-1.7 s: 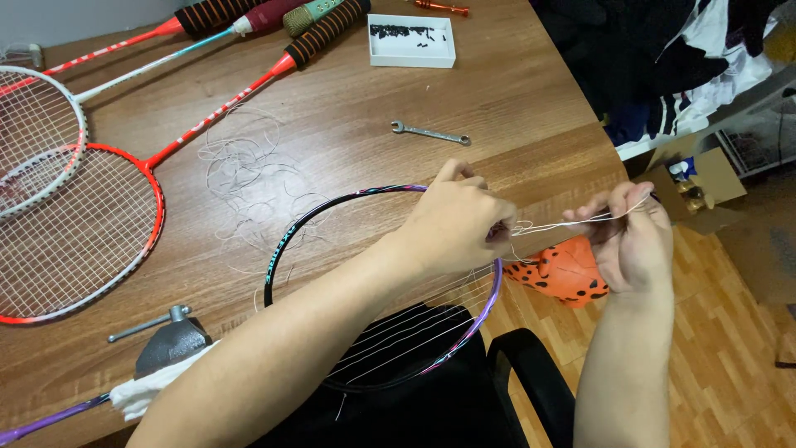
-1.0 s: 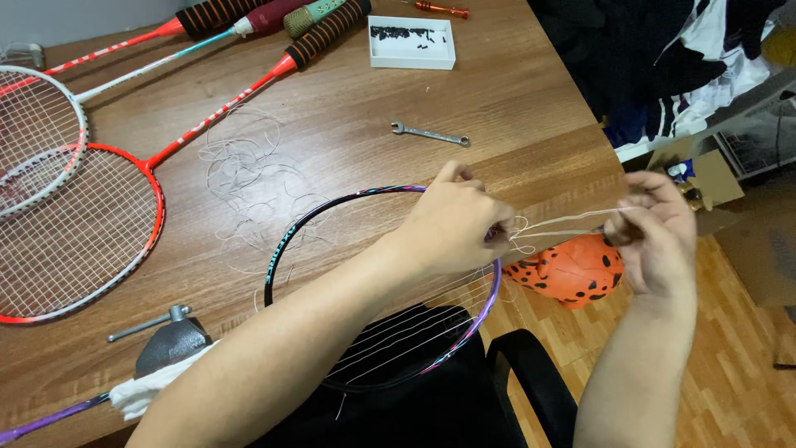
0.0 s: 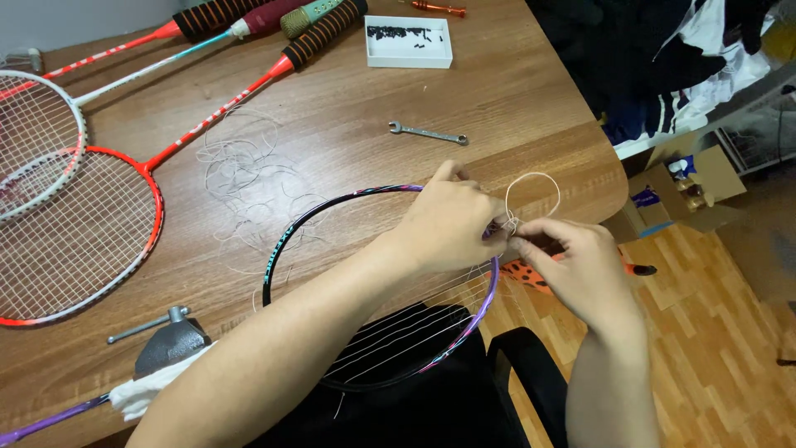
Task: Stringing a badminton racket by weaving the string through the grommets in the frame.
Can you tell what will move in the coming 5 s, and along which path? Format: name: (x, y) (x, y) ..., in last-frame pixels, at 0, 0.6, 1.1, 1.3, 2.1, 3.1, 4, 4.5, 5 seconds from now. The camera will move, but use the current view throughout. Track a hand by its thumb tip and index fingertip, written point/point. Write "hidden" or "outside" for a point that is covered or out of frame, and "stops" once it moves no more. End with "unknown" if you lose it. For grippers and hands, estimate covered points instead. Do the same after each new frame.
white racket string: (514, 224) (516, 220) (523, 233) (526, 232) (529, 228) (467, 251) (431, 264) (421, 269) (414, 268)
left hand: (505, 238)/(491, 233) (507, 239)/(495, 233) (504, 243)/(494, 242) (504, 241)/(484, 240) (501, 230)/(499, 237) (434, 208)/(436, 179) (171, 273)/(187, 268) outside (79, 65)/(56, 61)
right hand: (513, 247)/(512, 234) (526, 232)/(524, 230) (622, 202)/(615, 200) (652, 189)/(641, 193) (676, 177)/(664, 191) (604, 189)/(600, 180) (510, 240)/(501, 236) (512, 245)/(504, 251) (512, 243)/(502, 243)

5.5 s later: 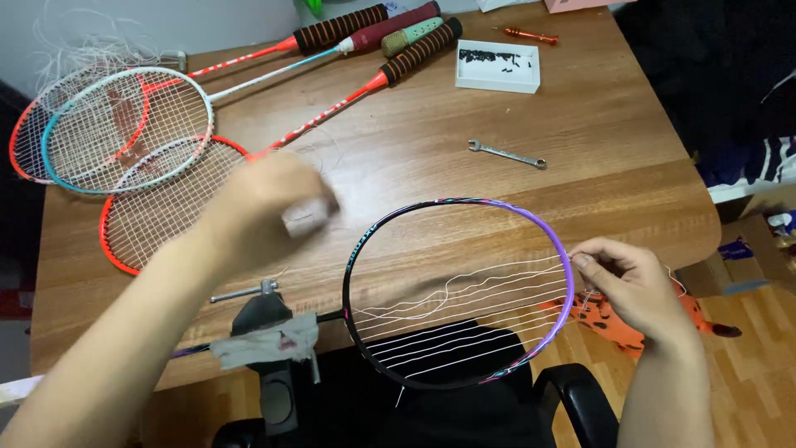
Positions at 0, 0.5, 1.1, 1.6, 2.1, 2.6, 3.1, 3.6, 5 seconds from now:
left hand: (331, 211)/(331, 217) (315, 296)/(311, 296) (186, 136)/(204, 145) (160, 96)/(173, 99) (157, 122)/(169, 126) (168, 124)/(188, 125) (164, 127)/(182, 128) (162, 129)/(182, 134) (165, 130)/(184, 136)
right hand: (575, 259)/(565, 268) (570, 259)/(560, 264) (583, 259)/(575, 267) (591, 258)/(586, 264) (589, 257)/(585, 270) (560, 265)/(559, 248) (560, 259)/(569, 251) (564, 259)/(571, 247) (571, 260)/(584, 237)

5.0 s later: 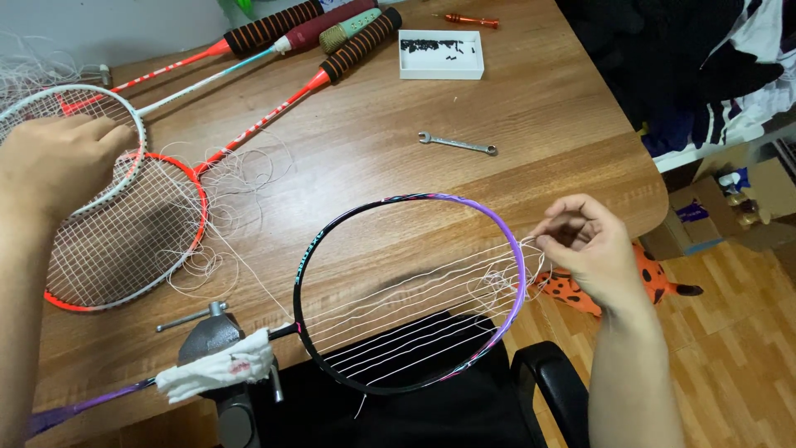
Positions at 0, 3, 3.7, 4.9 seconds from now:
white racket string: (454, 269) (472, 258) (471, 272) (473, 267)
right hand: (537, 243)/(547, 219) (680, 198)/(677, 198) (621, 245)/(624, 193) (631, 196)/(633, 203)

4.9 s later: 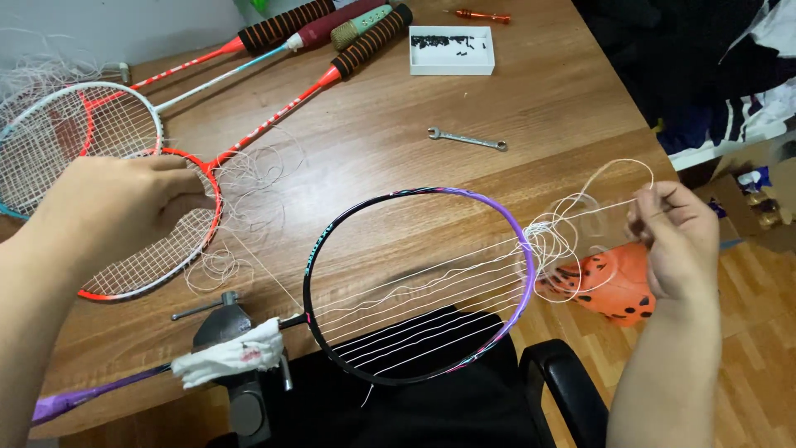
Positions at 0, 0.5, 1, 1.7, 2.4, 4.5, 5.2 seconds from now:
left hand: (181, 194)/(196, 198) (233, 194)/(218, 187) (233, 197)/(224, 193) (206, 200)/(219, 195) (173, 185)/(191, 187) (201, 194)/(197, 188) (216, 208)/(208, 198)
right hand: (642, 193)/(643, 200) (532, 246)/(533, 233) (555, 223)/(552, 227) (661, 190)/(668, 190) (714, 200)/(740, 194) outside/(775, 185) (528, 250)/(520, 251)

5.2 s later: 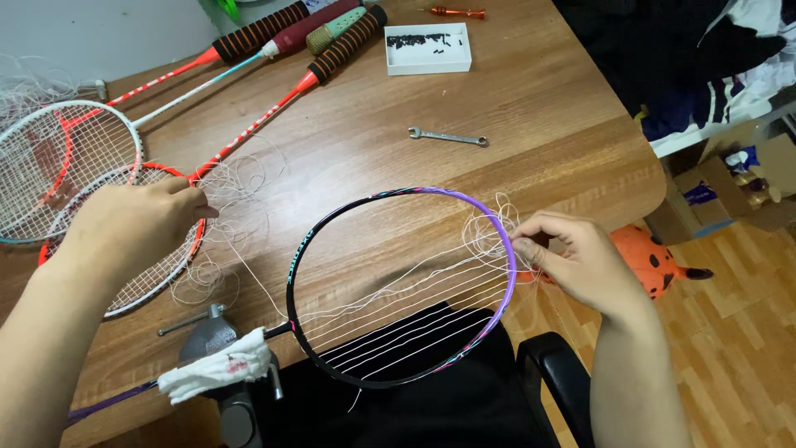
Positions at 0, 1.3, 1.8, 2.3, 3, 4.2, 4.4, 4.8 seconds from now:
white racket string: (463, 259) (467, 254) (461, 257) (448, 267) (460, 262) (468, 262) (470, 259) (474, 266)
right hand: (513, 245)/(506, 246) (757, 192)/(744, 191) (547, 229)/(535, 181) (521, 244)/(507, 220) (547, 231)/(540, 237) (661, 188)/(661, 183) (730, 183)/(738, 182) (617, 268)/(603, 199)

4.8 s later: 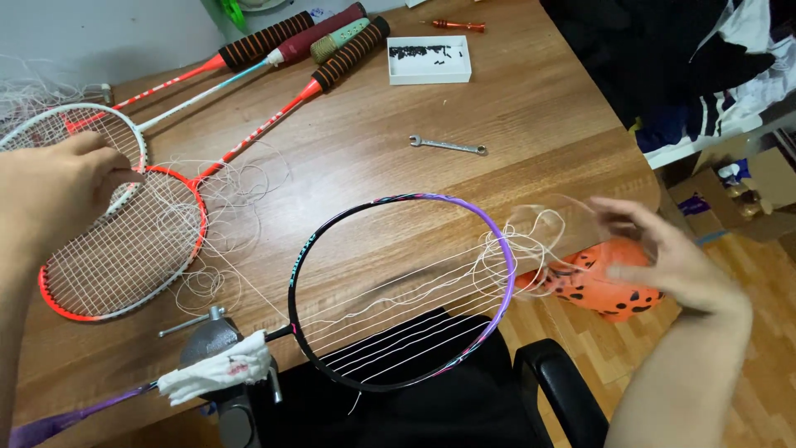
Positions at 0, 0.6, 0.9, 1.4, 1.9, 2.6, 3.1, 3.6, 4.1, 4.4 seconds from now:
white racket string: (473, 268) (468, 267) (468, 268) (470, 263) (469, 258) (467, 263) (460, 258) (460, 262) (460, 266) (476, 261)
left hand: (132, 163)/(117, 175) (186, 194)/(167, 199) (189, 196)/(173, 200) (181, 195)/(170, 204) (171, 203)/(152, 207) (146, 201)/(130, 204) (172, 188)/(156, 182) (205, 186)/(191, 181) (236, 196)/(240, 186) (433, 207)/(432, 198)
right hand: (613, 270)/(600, 203) (530, 240)/(514, 209) (520, 258)/(507, 217) (541, 246)/(545, 241) (688, 172)/(671, 175) (778, 199)/(778, 192) (595, 223)/(602, 216) (527, 238)/(525, 220) (529, 228)/(528, 213) (557, 223)/(569, 209)

